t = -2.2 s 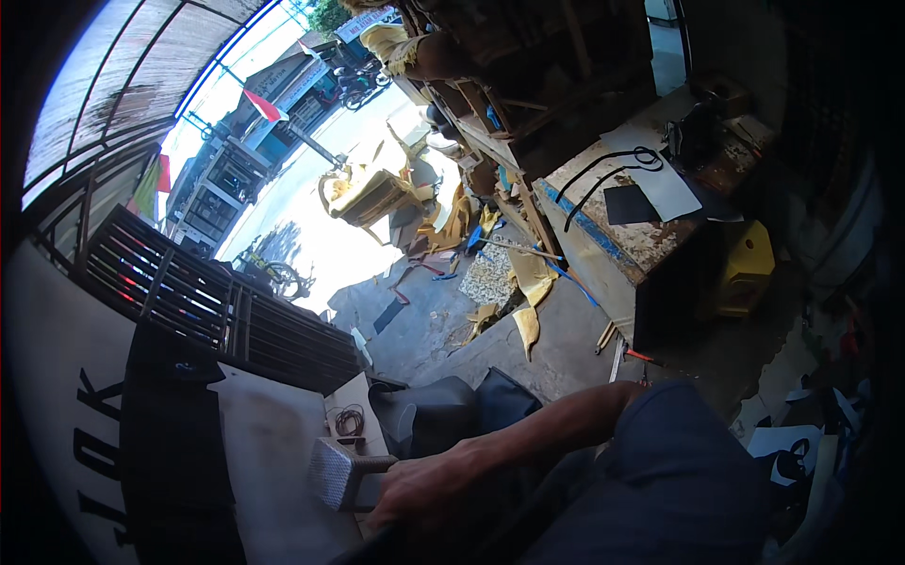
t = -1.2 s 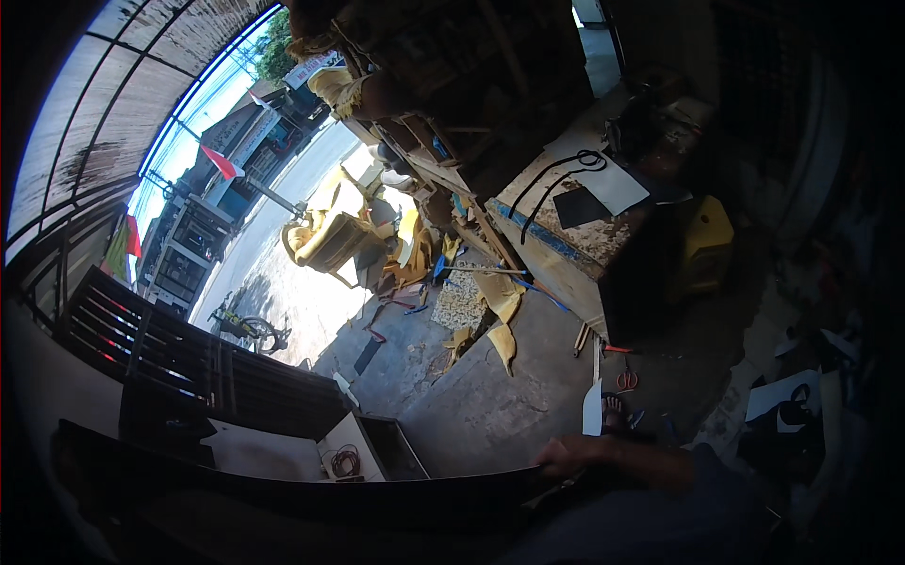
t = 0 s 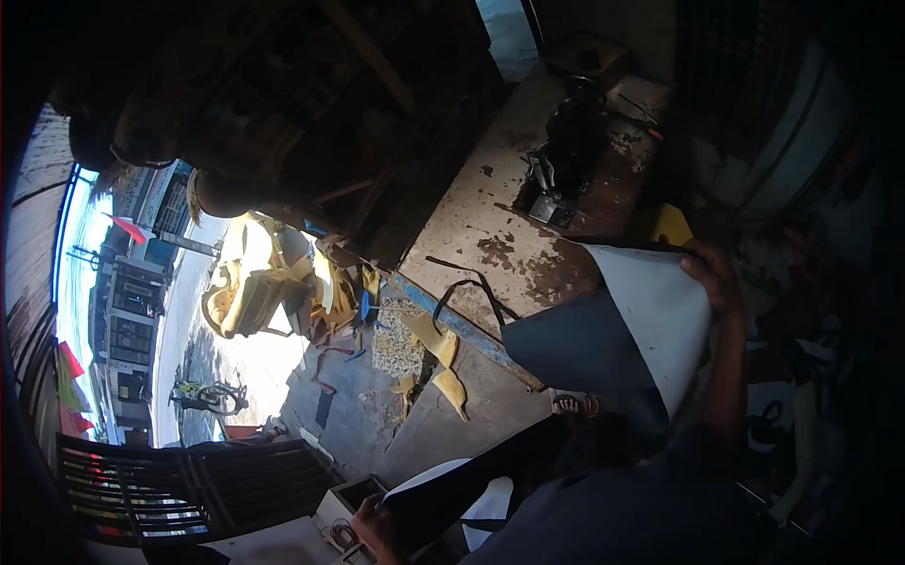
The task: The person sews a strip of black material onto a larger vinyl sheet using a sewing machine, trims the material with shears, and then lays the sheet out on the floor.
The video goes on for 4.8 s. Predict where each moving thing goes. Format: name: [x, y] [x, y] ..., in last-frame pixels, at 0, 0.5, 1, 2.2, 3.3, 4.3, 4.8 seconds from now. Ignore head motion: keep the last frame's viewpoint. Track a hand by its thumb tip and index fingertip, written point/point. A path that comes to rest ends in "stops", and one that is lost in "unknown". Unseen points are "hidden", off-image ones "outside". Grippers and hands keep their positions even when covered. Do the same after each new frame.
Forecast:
large black vinyl sheet: [460, 487] [469, 468] [490, 483] [503, 564] [461, 550] [522, 317] [503, 322]
long black strip: [474, 282] [474, 282] [501, 316] outside hidden hidden hidden
yellow plastic stool: [665, 227] [665, 227] [665, 227] [665, 227] [665, 227] [681, 265] [660, 306]
left hand: [384, 504]/[377, 497] [390, 471]/[385, 464] [422, 515]/[418, 504] outside unknown
right hand: [686, 267]/[681, 255] [847, 404]/[851, 412] [512, 320]/[513, 308] outside [638, 437]/[630, 444] [662, 228]/[660, 223] [652, 253]/[654, 254]

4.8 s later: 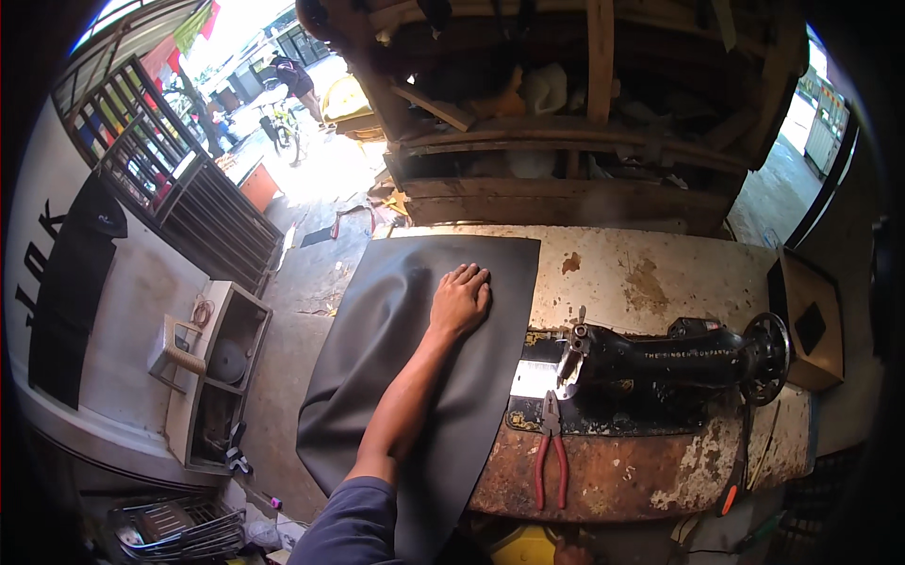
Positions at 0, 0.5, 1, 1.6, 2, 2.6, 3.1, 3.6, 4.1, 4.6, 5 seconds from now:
large black vinyl sheet: [417, 374] [397, 385] stops
long black strip: hidden [483, 477] [453, 525] [447, 560] [343, 527] [343, 545] [319, 526] [347, 501] [484, 480] [499, 467] [485, 419]
left hand: [481, 288]/[481, 272] [487, 428]/[507, 395] [295, 502]/[299, 500] [343, 526]/[352, 510] [144, 412]/[145, 411] [282, 537]/[288, 532] [222, 514]/[226, 515] [230, 480]/[231, 480] [460, 484]/[454, 449] [479, 478]/[481, 465] [468, 443]/[471, 439]
right hand: [590, 516]/[592, 516] [511, 508]/[504, 483] [547, 540]/[543, 533] outside [642, 557]/[641, 549] outside/[443, 555] [474, 526]/[481, 518] [554, 494]/[558, 490] [511, 472]/[506, 485] [525, 443]/[513, 445] [482, 474]/[473, 448]

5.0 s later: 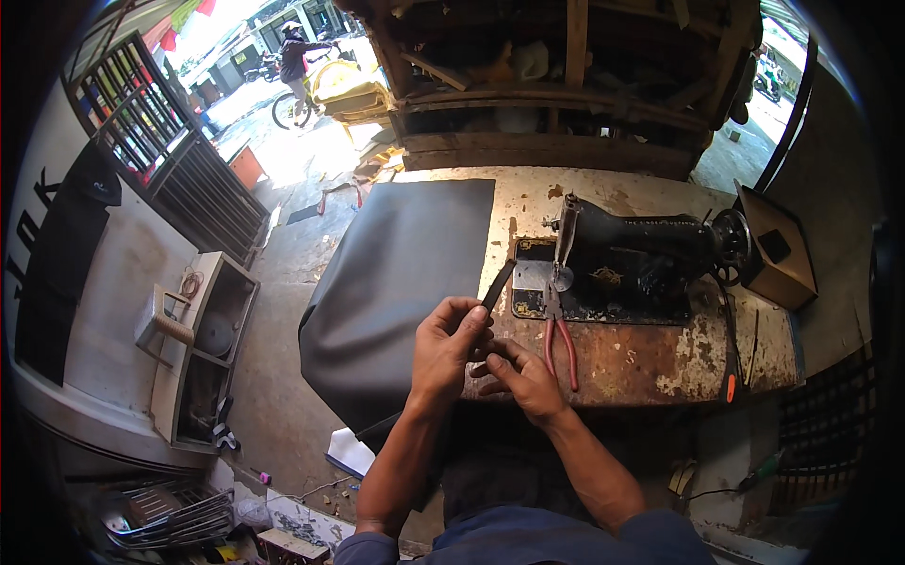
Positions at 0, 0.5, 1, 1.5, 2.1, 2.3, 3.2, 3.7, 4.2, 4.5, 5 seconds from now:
large black vinyl sheet: [396, 290] [396, 290] [396, 290] [396, 290] [396, 290] [396, 290] [396, 290] [437, 350] [453, 366] [442, 346] [442, 346]
long black strip: [492, 294] [495, 393] [390, 378] [404, 381] [497, 402] [492, 393] [419, 352] [500, 367] [552, 337] [518, 310] [523, 309]
red-handled pliers: [557, 333] [557, 333] [557, 333] [582, 363] hidden hidden hidden hidden hidden hidden hidden
left hand: [480, 310]/[481, 311] [378, 397]/[377, 403] [354, 368]/[353, 364] [380, 372]/[380, 368] [481, 401]/[478, 392] [467, 388]/[465, 379] [408, 297]/[407, 293] [455, 311]/[445, 294] [463, 307]/[468, 355] [495, 282]/[517, 296] [509, 247]/[504, 245]
right hand: [493, 352]/[479, 338] [746, 343]/[736, 337] [690, 374]/[706, 361] [598, 371]/[607, 345] [494, 414]/[514, 354] [499, 414]/[498, 405] [431, 419]/[427, 430] [541, 487]/[536, 496] [559, 354]/[547, 339] [522, 345]/[508, 343] [536, 362]/[522, 368]

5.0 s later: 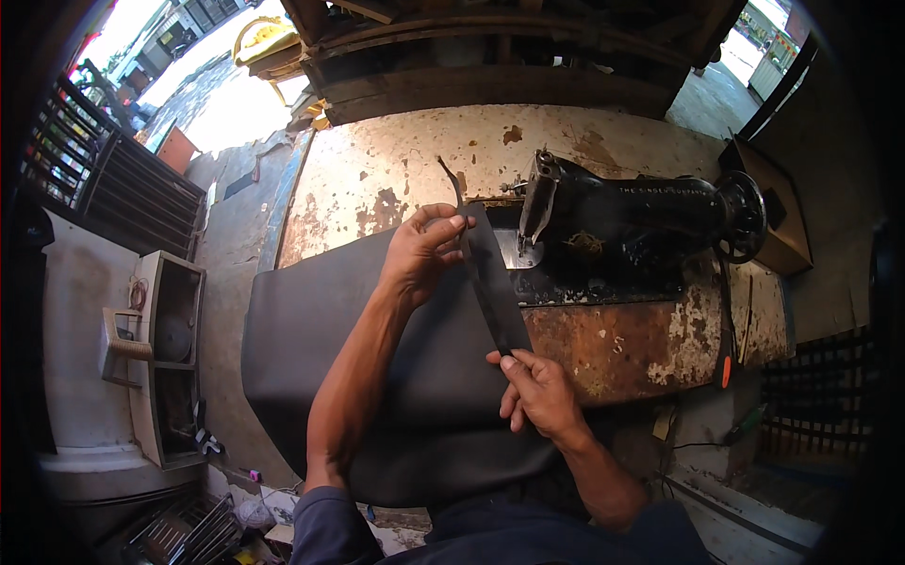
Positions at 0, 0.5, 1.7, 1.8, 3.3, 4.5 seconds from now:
long black strip: [484, 294] [504, 294] [518, 367] [519, 368] [535, 361] [539, 356]
left hand: [459, 215]/[453, 211] [470, 223]/[446, 193] [520, 312]/[509, 263] [522, 315]/[512, 265] [529, 317]/[518, 267] [530, 317]/[520, 261]
right hand: [506, 360]/[490, 362] [520, 370]/[505, 371] [513, 439]/[502, 446] [512, 444]/[502, 450] [550, 282]/[558, 266] [568, 257]/[571, 253]

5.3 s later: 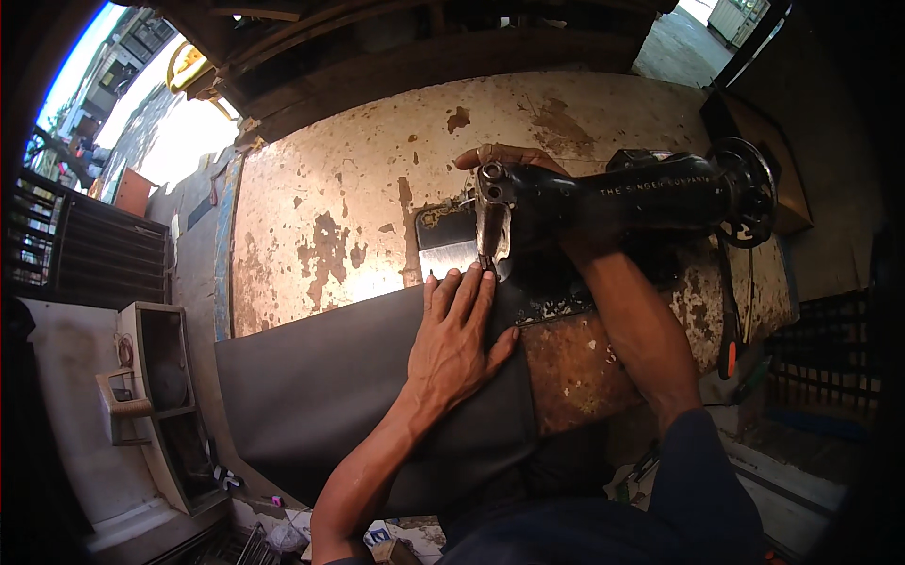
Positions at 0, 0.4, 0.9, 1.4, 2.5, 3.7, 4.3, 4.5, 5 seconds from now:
large black vinyl sheet: [368, 395] [371, 394] [365, 399] [373, 394] [368, 396] [372, 376] [369, 376] stops
long black strip: [523, 374] [525, 376] [523, 377] [531, 375] [510, 355] [523, 365] [524, 366] [516, 365] [507, 337]
left hand: [509, 331]/[489, 272] [506, 333]/[489, 277] [507, 332]/[491, 279] [513, 331]/[497, 277] [488, 334]/[494, 289] [489, 332]/[497, 290] [493, 349]/[503, 305] [490, 344]/[498, 300] [484, 334]/[487, 289]
right hand: [496, 154]/[462, 161] [570, 252]/[564, 245] [730, 125]/[733, 139] [774, 165]/[765, 167] [532, 428]/[509, 422] [532, 238]/[518, 231] [504, 216]/[494, 197] [513, 223]/[506, 206] [515, 356]/[525, 327]

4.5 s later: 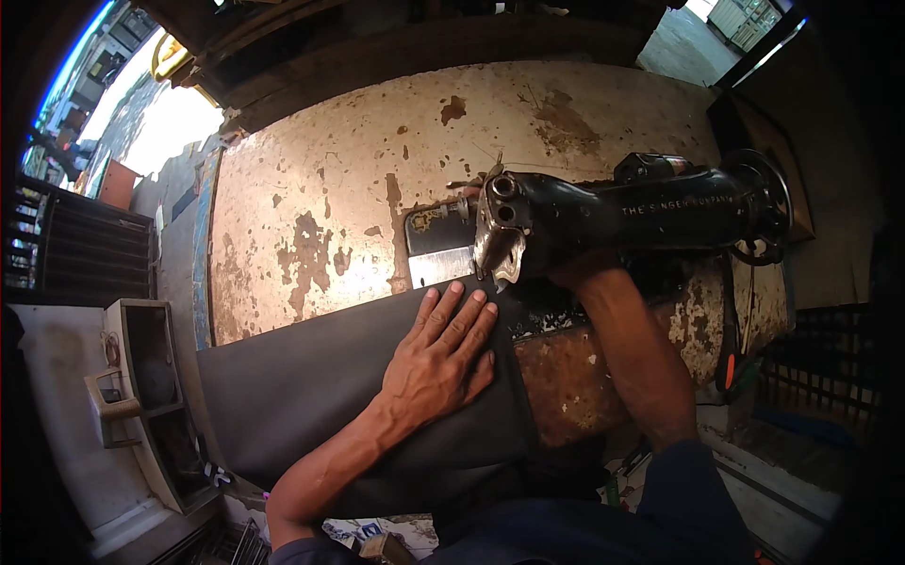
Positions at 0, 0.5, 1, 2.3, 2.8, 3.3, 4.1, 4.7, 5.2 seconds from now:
large black vinyl sheet: [353, 388] [351, 389] [354, 395] [354, 364] [347, 335] [338, 320] [354, 353] [352, 316] [348, 284]
long black strip: [515, 379] [506, 349] [503, 348] [512, 348] [506, 331] [505, 330] [512, 352] [509, 344] [453, 193]
left hand: [487, 355]/[497, 309] [481, 345]/[485, 297] [475, 364]/[493, 317] [479, 360]/[501, 312] [474, 339]/[498, 293] [466, 328]/[493, 293] [473, 376]/[500, 327] [471, 368]/[496, 318] [458, 345]/[472, 320]
right hand: [515, 222]/[507, 204] [514, 370]/[525, 340] [512, 403]/[524, 394] [524, 420]/[519, 381] [517, 399]/[514, 355] [513, 398]/[512, 360] [521, 418]/[521, 378] [518, 411]/[515, 370] [509, 382]/[508, 364]

